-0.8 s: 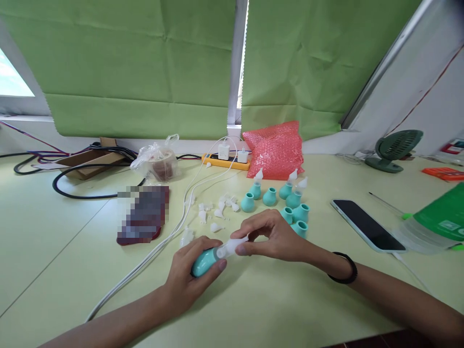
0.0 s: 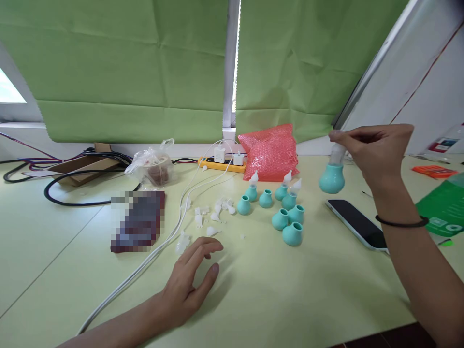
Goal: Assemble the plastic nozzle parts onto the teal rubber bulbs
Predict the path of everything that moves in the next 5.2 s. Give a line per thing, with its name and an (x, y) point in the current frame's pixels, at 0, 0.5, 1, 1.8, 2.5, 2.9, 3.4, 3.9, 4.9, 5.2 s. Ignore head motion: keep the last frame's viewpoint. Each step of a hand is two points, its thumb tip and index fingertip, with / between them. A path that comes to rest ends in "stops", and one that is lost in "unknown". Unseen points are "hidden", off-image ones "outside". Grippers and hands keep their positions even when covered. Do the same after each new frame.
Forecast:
teal rubber bulb with nozzle: (332, 178) (308, 196) (303, 195) stops
clear plastic nozzle connector: (201, 211) (201, 211) (201, 211) (201, 211) (201, 211) (208, 215) (219, 222) (230, 242) (226, 252) (224, 251)
left hand: (212, 265)/(224, 252) (213, 267)/(225, 256) (213, 268)/(225, 258) (214, 267)/(228, 258) (214, 263)/(221, 255) (201, 222)/(214, 213) (223, 226)/(227, 220) (230, 245)/(234, 235) (233, 258)/(232, 252) (231, 256)/(228, 247)
right hand: (332, 134)/(334, 138) (309, 174)/(321, 180) (306, 175)/(318, 181) (307, 156)/(312, 158) (218, 247)/(213, 227) (231, 235)/(219, 236) (240, 232)/(228, 232) (242, 233)/(239, 230) (239, 252)/(236, 254) (239, 254)/(234, 256)

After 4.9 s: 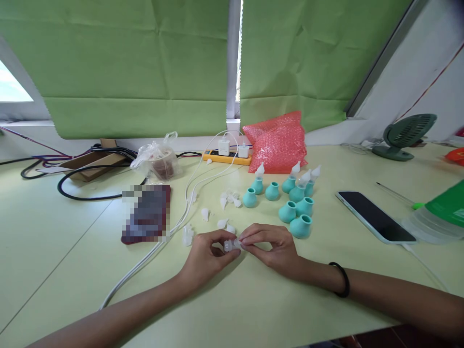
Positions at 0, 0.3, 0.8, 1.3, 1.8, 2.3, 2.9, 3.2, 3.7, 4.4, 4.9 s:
clear plastic nozzle connector: (232, 246) (230, 244) (231, 246) (230, 247) (228, 244) (227, 243) (232, 242) (230, 244) (238, 244) (244, 247) (241, 248)
left hand: (239, 251)/(238, 245) (237, 249)/(234, 240) (238, 251)/(235, 238) (237, 250)/(235, 237) (235, 248)/(231, 238) (234, 246)/(231, 237) (236, 252)/(236, 232) (240, 254)/(240, 238) (232, 244)/(240, 242) (232, 251)/(237, 255) (235, 242)/(232, 247)
right hand: (245, 245)/(242, 248) (245, 247)/(240, 249) (244, 250)/(241, 253) (245, 248)/(242, 252) (243, 254)/(239, 257) (244, 260)/(237, 259) (240, 251)/(237, 239) (241, 250)/(237, 238) (243, 249)/(242, 245) (243, 250)/(246, 248) (239, 252)/(241, 247)

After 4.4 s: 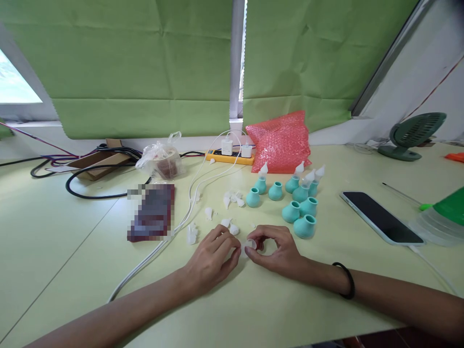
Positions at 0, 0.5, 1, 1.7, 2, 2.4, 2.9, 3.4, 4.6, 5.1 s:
clear plastic nozzle connector: (249, 246) (246, 246) (243, 245) (244, 244) (244, 244) (244, 241) (244, 242) (245, 242) (236, 245) (237, 244)
left hand: (237, 249)/(242, 253) (240, 241)/(237, 245) (239, 246)/(242, 246) (240, 245)/(245, 241) (239, 244)/(246, 240) (235, 243)/(249, 236) (236, 246)/(252, 237) (237, 249)/(252, 239) (244, 254)/(245, 243) (244, 257)/(244, 236)
right hand: (248, 248)/(251, 246) (244, 250)/(246, 245) (242, 251)/(245, 243) (243, 246)/(245, 240) (243, 245)/(246, 240) (246, 235)/(247, 234) (247, 234)/(247, 235) (247, 233)/(248, 233) (246, 254)/(244, 242) (247, 251)/(245, 239)

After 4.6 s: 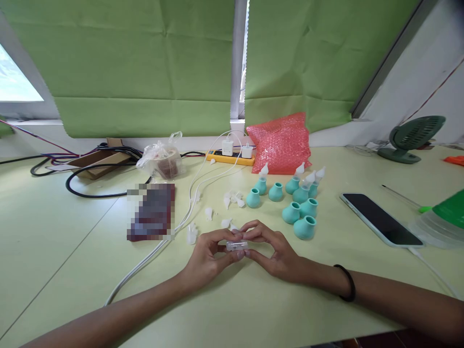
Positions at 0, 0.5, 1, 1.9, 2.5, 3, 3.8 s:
teal rubber bulb: (291, 213) (291, 213) (291, 213) (291, 213) (287, 217) (263, 257) (264, 236)
clear plastic nozzle connector: (236, 246) (238, 244) (238, 241) (236, 248) (233, 240) (237, 237) (243, 239)
left hand: (244, 254)/(246, 243) (245, 257)/(244, 237) (241, 249)/(244, 233) (244, 253)/(244, 245) (241, 244)/(243, 234) (238, 243)/(227, 246) (243, 245)/(242, 234)
right hand: (247, 254)/(244, 242) (247, 251)/(246, 239) (246, 253)/(241, 234) (274, 214)/(277, 198) (294, 215)/(292, 213) (267, 271)/(255, 254) (262, 238)/(258, 236)

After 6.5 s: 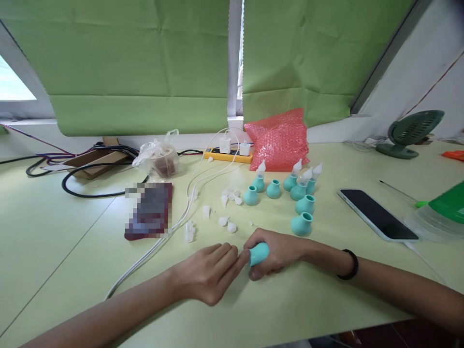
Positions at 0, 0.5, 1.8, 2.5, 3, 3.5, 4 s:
teal rubber bulb: (258, 254) (255, 238) (256, 239) (257, 240) (257, 232) (271, 197) (277, 204)
clear plastic nozzle connector: (246, 257) (237, 233) (238, 232) (239, 234) (245, 224) (273, 187) (282, 192)
white nozzle tip: (232, 227) hidden (226, 227) (229, 229) (238, 219) (275, 179) (286, 186)
left hand: (235, 268)/(254, 256) (224, 228)/(230, 225) (230, 227)/(228, 224) (232, 231)/(230, 229) (229, 226)/(230, 214) (223, 231)/(228, 220) (218, 221)/(222, 213)
right hand: (251, 279)/(257, 269) (239, 254)/(250, 252) (242, 245)/(250, 248) (242, 245)/(251, 248) (243, 231)/(245, 234) (271, 190)/(276, 189) (275, 182)/(276, 176)

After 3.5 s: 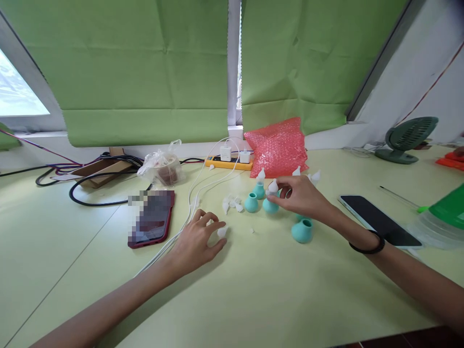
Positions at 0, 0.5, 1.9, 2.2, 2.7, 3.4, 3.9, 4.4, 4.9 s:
clear plastic nozzle connector: (273, 194) (281, 199) stops
white nozzle tip: (273, 187) (285, 193) (281, 193) stops
clear plastic nozzle connector: (195, 200) (195, 200) hidden (202, 201) (238, 251) (232, 249) stops
tiny white valve piece: (252, 230) (252, 230) (256, 240) (251, 240) (241, 241) (237, 241) (235, 247) hidden hidden
left hand: (224, 238)/(229, 227) (219, 228)/(223, 220) (196, 206)/(197, 202) (202, 204)/(202, 201) (237, 257)/(246, 248) (234, 256)/(230, 248) (235, 258)/(231, 251) (233, 256)/(231, 245) (233, 256)/(231, 246)
right hand: (270, 197)/(274, 196) (273, 190)/(274, 184) (255, 243)/(247, 248) (252, 249)/(245, 254) (244, 243)/(243, 237) (238, 246)/(240, 242) (243, 251)/(237, 257) (243, 257)/(235, 261) (243, 261)/(236, 266)

